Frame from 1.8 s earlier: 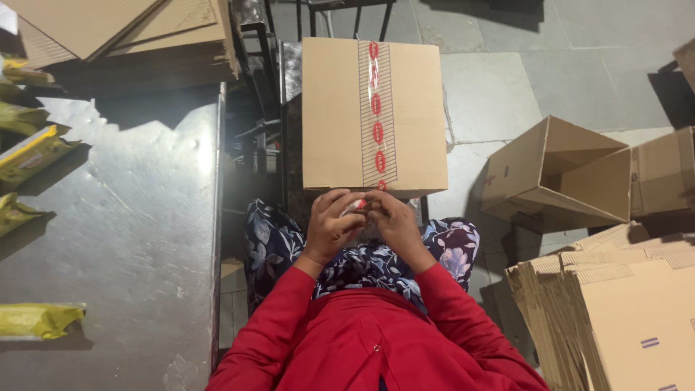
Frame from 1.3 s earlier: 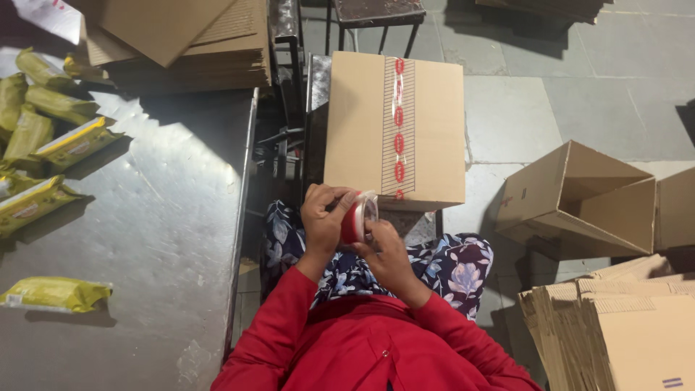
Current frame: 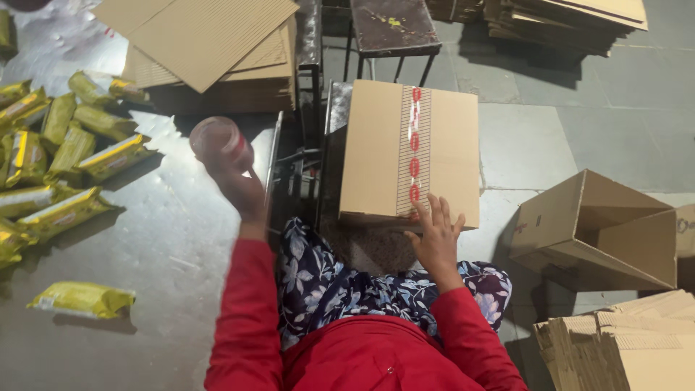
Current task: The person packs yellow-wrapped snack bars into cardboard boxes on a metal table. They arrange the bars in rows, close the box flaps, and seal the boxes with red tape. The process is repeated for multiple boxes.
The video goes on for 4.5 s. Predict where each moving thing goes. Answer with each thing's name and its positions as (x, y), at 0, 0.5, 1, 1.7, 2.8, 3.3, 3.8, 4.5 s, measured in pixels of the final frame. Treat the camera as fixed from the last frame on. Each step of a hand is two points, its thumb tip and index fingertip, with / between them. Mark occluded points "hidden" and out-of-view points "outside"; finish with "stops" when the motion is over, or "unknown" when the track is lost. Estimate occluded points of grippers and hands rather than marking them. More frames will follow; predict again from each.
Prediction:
taped cardboard box: (410, 153) (409, 150) (421, 61) (429, 49) (426, 42) stops
open cardboard box: (595, 234) (595, 234) (595, 234) (595, 234) (606, 201) (606, 201) (542, 229) (575, 182)
left hand: (242, 151)/(223, 134) (349, 215)/(372, 196) (372, 106)/(387, 94) (389, 184)/(396, 161) unknown
right hand: (408, 234)/(416, 206) (423, 228)/(415, 204) (432, 138)/(425, 111) (415, 145)/(422, 118) (546, 214)/(579, 205) (538, 218)/(564, 218) (547, 228)/(543, 230) (592, 326)/(575, 314)

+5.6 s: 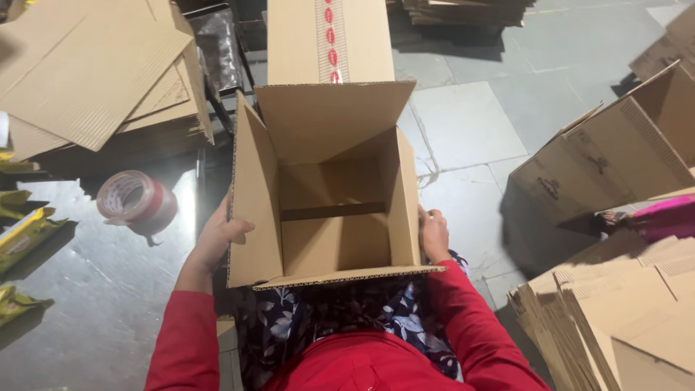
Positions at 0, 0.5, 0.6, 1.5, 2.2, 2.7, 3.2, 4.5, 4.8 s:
open cardboard box: (329, 190) (344, 186) (353, 181) (336, 176) (337, 198) (340, 184) (328, 177) (325, 186) (325, 186)
bunch of yellow snack bars: outside outside outside outside outside outside outside (98, 302) (92, 321)
left hand: (248, 227)/(242, 183) (251, 224)/(248, 182) (259, 217)/(254, 184) (277, 208)/(282, 190) (319, 291)/(327, 248) (317, 259)/(323, 253) (155, 208)/(150, 193) (88, 288)/(47, 282) (95, 371)/(32, 370)
right hand: (421, 209)/(422, 201) (413, 211)/(417, 189) (424, 213)/(427, 194) (366, 249)/(357, 217) (370, 274)/(367, 248) (375, 260)/(366, 248) (367, 260)/(365, 242) (115, 309)/(80, 282) (104, 309)/(90, 291)

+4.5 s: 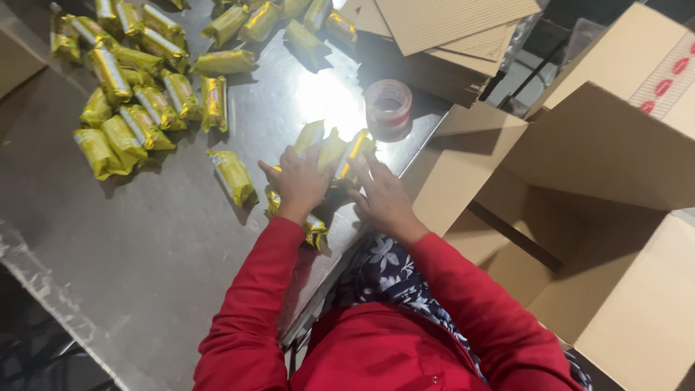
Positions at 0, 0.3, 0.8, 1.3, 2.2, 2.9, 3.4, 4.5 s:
bunch of yellow snack bars: (315, 174) (305, 183) (306, 181) (319, 161) (298, 208) (399, 207) (515, 270) (501, 275)
left hand: (334, 164)/(317, 139) (306, 224)/(283, 190) (231, 195)/(230, 161) (302, 163)/(300, 132) (293, 255)/(276, 180) (377, 240)/(391, 179) (479, 278)/(518, 243) (375, 178)/(370, 147)
right hand: (353, 196)/(353, 161) (342, 189)/(345, 170) (307, 229)/(286, 207) (355, 181)/(372, 149) (337, 244)/(311, 174) (433, 233)/(439, 189) (506, 308)/(540, 268) (425, 228)/(426, 211)

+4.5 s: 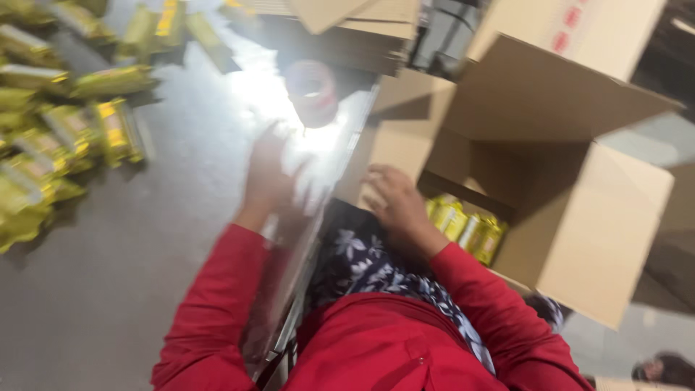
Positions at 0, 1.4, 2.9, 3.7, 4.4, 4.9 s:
bunch of yellow snack bars: (60, 150) (144, 116) (214, 221) (213, 221) (205, 216) (212, 216)
left hand: (306, 161)/(293, 130) (133, 137)/(106, 124) (224, 247)/(187, 207) (223, 279)/(178, 217) (213, 267)/(177, 195) (218, 264)/(187, 203)
right hand: (368, 201)/(366, 183) (206, 99)/(197, 79) (261, 221)/(255, 189) (254, 224)/(249, 179) (260, 241)/(210, 179) (259, 241)/(212, 178)

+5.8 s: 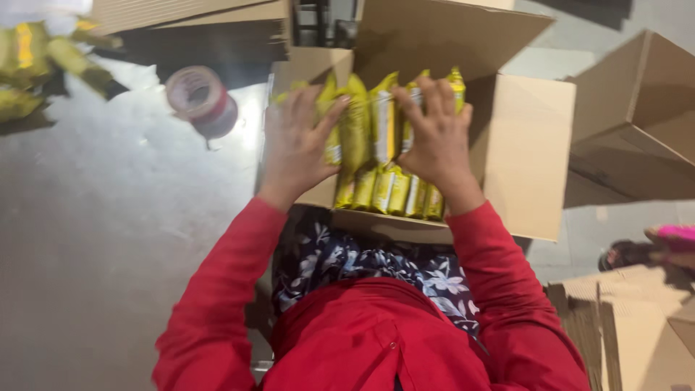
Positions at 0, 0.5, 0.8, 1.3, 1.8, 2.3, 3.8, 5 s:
bunch of yellow snack bars: (367, 119) (411, 141) (395, 161) (395, 167) (399, 162) (413, 161) (396, 154) (396, 154)
bunch of yellow snack bars: hidden hidden hidden hidden hidden hidden outside (103, 242)
left hand: (339, 169)/(342, 101) (391, 166)/(401, 118) (377, 185)/(387, 139) (395, 164)/(387, 137) (395, 162)/(387, 136) (413, 165)/(407, 134) outside (137, 260)/(103, 241)
right hand: (395, 153)/(394, 93) (431, 164)/(433, 127) (412, 182)/(420, 146) (396, 163)/(411, 150) (404, 158)/(424, 148) (393, 173)/(411, 146) (241, 221)/(224, 205) (109, 187)/(62, 171)

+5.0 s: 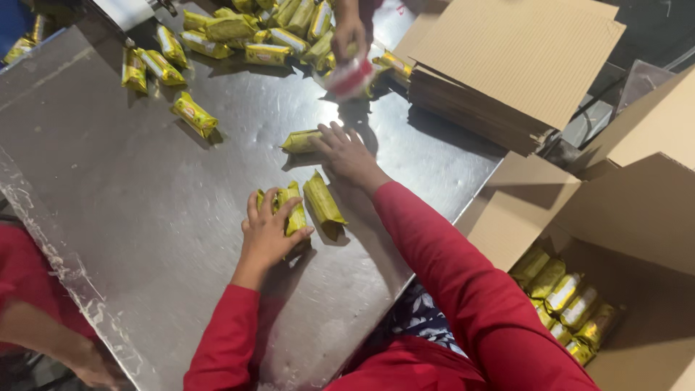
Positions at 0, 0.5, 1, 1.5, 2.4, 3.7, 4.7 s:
bunch of yellow snack bars: (299, 201) (299, 213) (298, 212) (313, 213) (328, 235) (632, 251) (577, 257)
left hand: (311, 231)/(299, 200) (327, 246)/(304, 199) (324, 240)/(306, 203) (321, 247)/(305, 210) (331, 281)/(311, 212) (584, 230)/(638, 229) (559, 269)/(580, 238)
right hand: (327, 165)/(314, 137) (341, 194)/(341, 171) (343, 112)/(343, 84) (345, 216)/(354, 176) (368, 262)/(335, 205) (622, 288)/(676, 260) (566, 274)/(591, 257)

